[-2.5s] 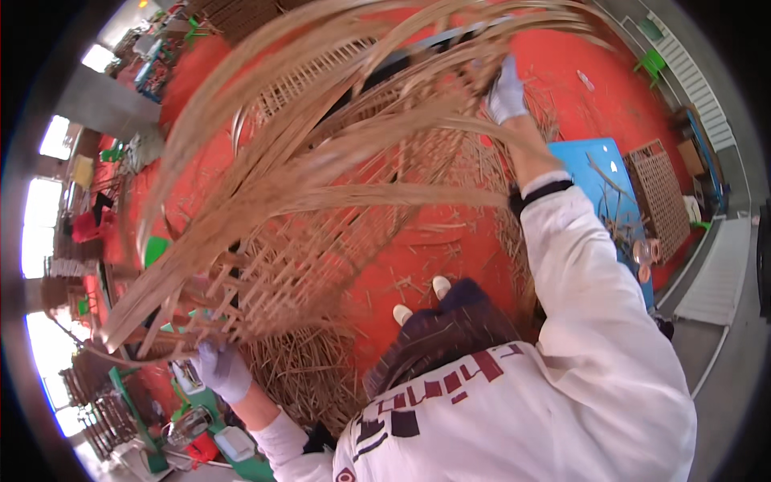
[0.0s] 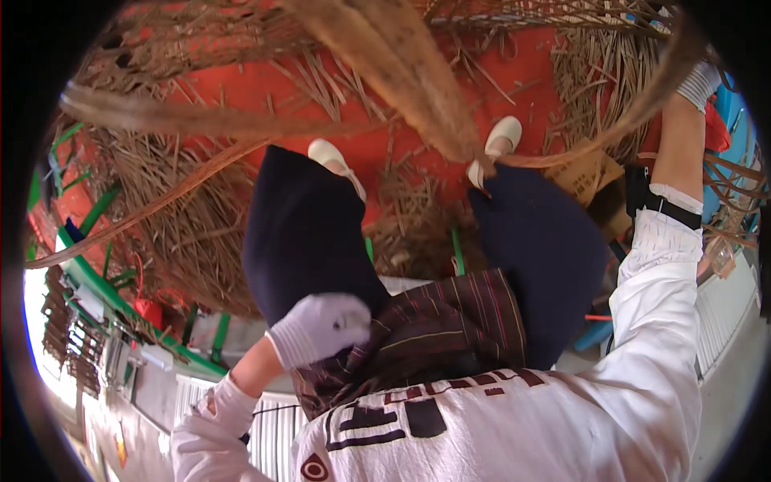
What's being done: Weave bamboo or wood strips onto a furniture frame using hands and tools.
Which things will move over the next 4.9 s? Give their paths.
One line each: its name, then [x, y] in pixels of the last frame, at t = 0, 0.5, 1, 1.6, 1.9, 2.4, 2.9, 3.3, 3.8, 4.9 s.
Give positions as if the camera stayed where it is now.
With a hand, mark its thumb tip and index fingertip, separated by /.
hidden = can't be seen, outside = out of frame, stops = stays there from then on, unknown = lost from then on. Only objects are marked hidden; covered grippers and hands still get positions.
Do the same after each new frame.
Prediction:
partly woven wicker panel on black metal frame: hidden outside outside outside outside outside outside outside [384, 11] [372, 67]
left hand: [360, 335]/[358, 325] [371, 199]/[363, 183] [389, 256]/[381, 242] [338, 146]/[328, 131] [305, 175]/[297, 159] [276, 240]/[263, 223] unknown

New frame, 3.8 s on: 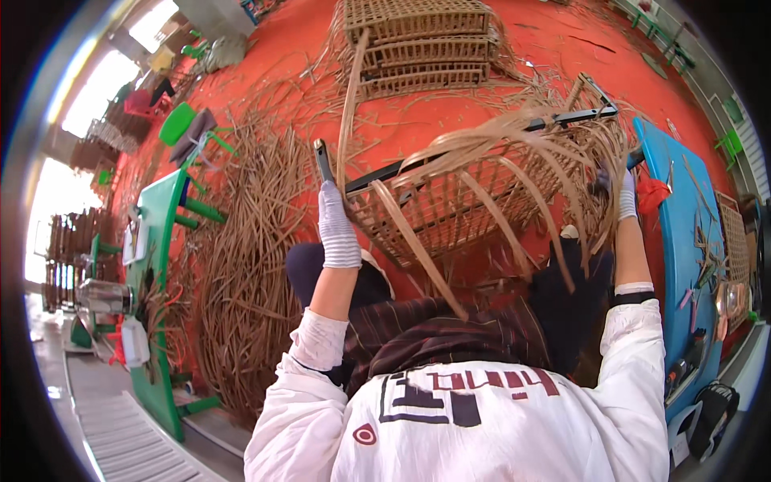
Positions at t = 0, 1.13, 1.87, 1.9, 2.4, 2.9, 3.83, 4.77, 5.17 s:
left hand: [320, 179]/[339, 183] [358, 164]/[350, 157] [347, 159]/[347, 151] [350, 160]/[350, 151] [369, 175]/[363, 160] [366, 154]/[367, 147] [405, 160]/[408, 151] [415, 167]/[415, 148] [393, 140]/[395, 123]
right hand: [612, 159]/[603, 159] [579, 249]/[585, 241] [580, 254]/[583, 247] [578, 254]/[580, 246] [433, 193]/[421, 185] [431, 185]/[428, 164] [396, 183]/[394, 183] [423, 188]/[416, 166] [452, 155]/[441, 148]

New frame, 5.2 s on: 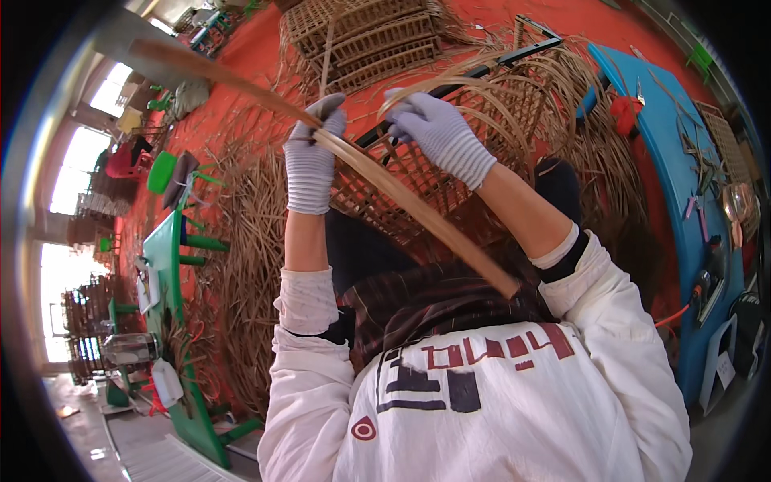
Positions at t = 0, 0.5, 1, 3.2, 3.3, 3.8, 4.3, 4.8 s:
partly woven wicker panel on black metal frame: [434, 154] [438, 156] [454, 137] [477, 131] [477, 131] [487, 128] stops
left hand: [341, 118]/[339, 103] [337, 113]/[348, 103] [357, 123]/[367, 105] [446, 127]/[443, 110] [446, 127]/[443, 111] [440, 130]/[439, 114] [441, 131]/[436, 116] [432, 133]/[432, 121]
right hand: [396, 113]/[387, 112] [447, 121]/[447, 118] [416, 122]/[396, 111] [498, 104]/[490, 103] [503, 100]/[496, 98] [494, 94]/[490, 81] [506, 71]/[507, 56] [511, 80]/[511, 78]

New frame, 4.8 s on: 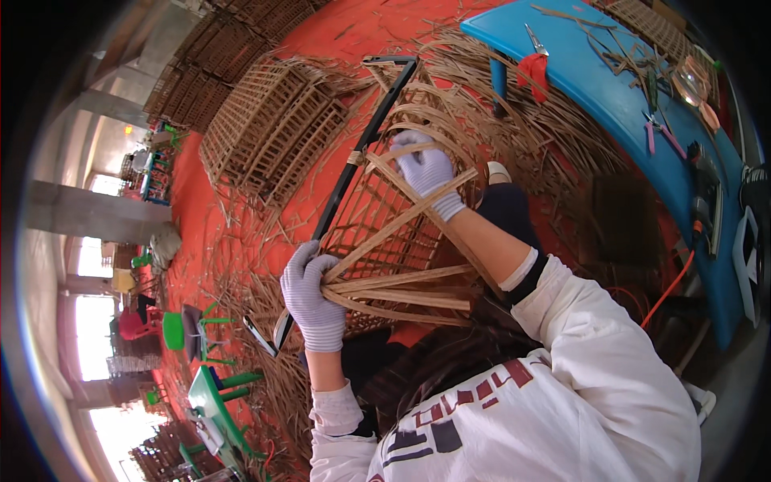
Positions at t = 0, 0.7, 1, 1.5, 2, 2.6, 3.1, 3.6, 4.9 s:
partly woven wicker panel on black metal frame: [383, 223] [382, 219] [383, 219] [385, 217] [388, 209] [398, 202] [403, 195] [371, 231] [348, 293]
left hand: [338, 269]/[330, 260] [337, 270]/[330, 263] [334, 269]/[329, 262] [334, 269]/[329, 261] [337, 269]/[329, 263] [335, 272]/[327, 266] [340, 272]/[328, 266] [303, 275]/[274, 247] [290, 384]/[289, 372]
right hand: [388, 149]/[389, 143] [379, 150]/[377, 146] [395, 117]/[388, 128] [409, 121]/[400, 116] [405, 104]/[402, 88] [412, 90]/[409, 79] [415, 82]/[412, 71] [459, 116]/[452, 111] [488, 182]/[481, 182]

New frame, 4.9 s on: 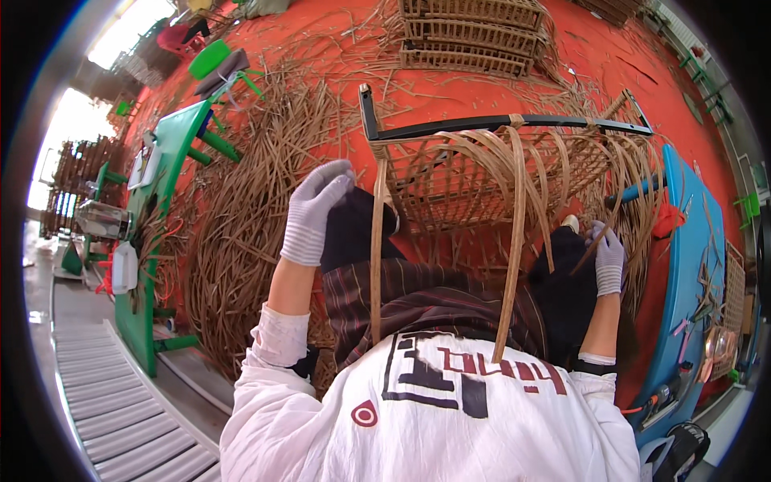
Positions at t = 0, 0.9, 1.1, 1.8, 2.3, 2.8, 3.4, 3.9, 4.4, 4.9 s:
partly woven wicker panel on black metal frame: [494, 175] [513, 163] [513, 158] [522, 122] [512, 91] [549, 126] [519, 156] [521, 161] [514, 173] [520, 162]
left hand: [339, 178]/[344, 168] [426, 132]/[415, 120] [457, 109]/[444, 87] [356, 158]/[371, 161] [285, 10]/[291, 15] [558, 20]/outside [673, 217]/[663, 183] [646, 317]/[683, 280] [323, 54]/[341, 66] [346, 65]/[353, 73]
right hand: [598, 230]/[591, 224] [476, 102]/[483, 58] [465, 100]/[475, 78] [667, 56]/[665, 42] unknown

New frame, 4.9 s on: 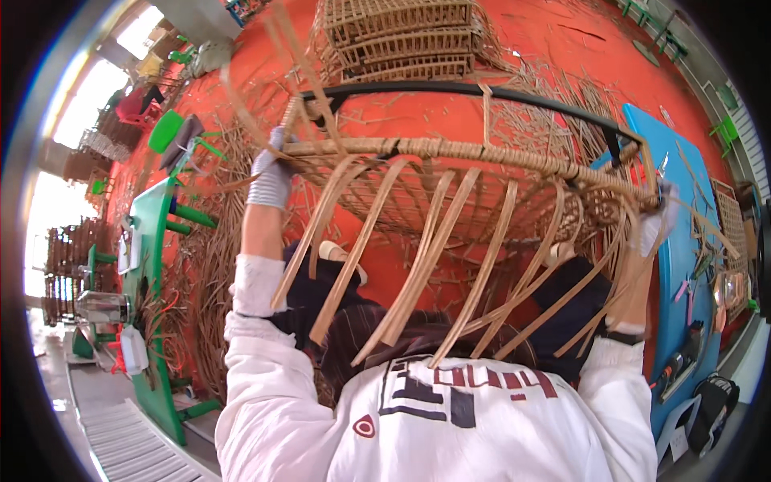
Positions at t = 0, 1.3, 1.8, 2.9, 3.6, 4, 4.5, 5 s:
partly woven wicker panel on black metal frame: [464, 181] [433, 211] [423, 215] [441, 246] [446, 243] stops
left hand: [274, 128]/[284, 133] [304, 207]/[300, 187] [328, 221]/[295, 188] [349, 270]/[332, 243] [339, 265]/[331, 241] [338, 264]/[332, 241] [339, 268]/[333, 245] [341, 275]/[335, 250]
right hand: [674, 192]/[658, 183] [327, 144]/[326, 156] [331, 243]/[321, 223] [405, 275]/[402, 229] [399, 278]/[390, 237] [381, 283]/[360, 259] [364, 252]/[370, 238] [360, 250]/[375, 236]

